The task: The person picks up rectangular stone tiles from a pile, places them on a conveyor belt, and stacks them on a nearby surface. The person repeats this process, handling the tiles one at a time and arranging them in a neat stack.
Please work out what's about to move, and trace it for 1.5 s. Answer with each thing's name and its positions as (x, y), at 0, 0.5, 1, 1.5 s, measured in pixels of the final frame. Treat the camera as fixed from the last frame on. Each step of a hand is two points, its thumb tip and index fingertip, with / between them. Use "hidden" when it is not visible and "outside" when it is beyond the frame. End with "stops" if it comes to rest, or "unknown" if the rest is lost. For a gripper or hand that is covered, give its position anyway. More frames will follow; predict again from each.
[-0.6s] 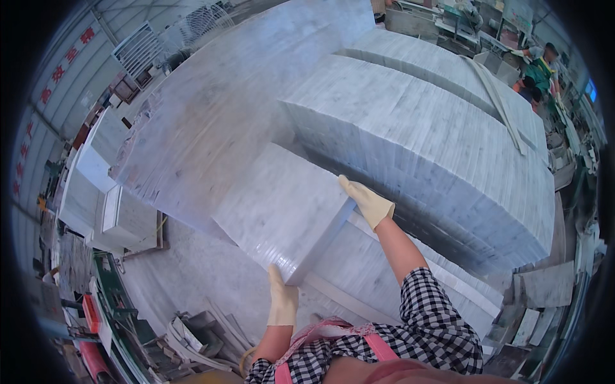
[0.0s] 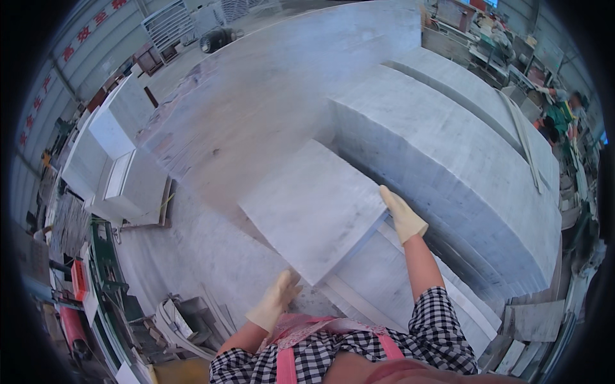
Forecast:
thin reddish-brown wooden strip: hidden hidden (239, 220) (254, 206)
left hand: (289, 273)/(296, 271) (238, 237)/(250, 242) (233, 228)/(244, 235) (258, 232)/(263, 236)
right hand: (389, 190)/(385, 191) (379, 204)/(399, 204) (372, 227)/(401, 225) (356, 245)/(379, 239)

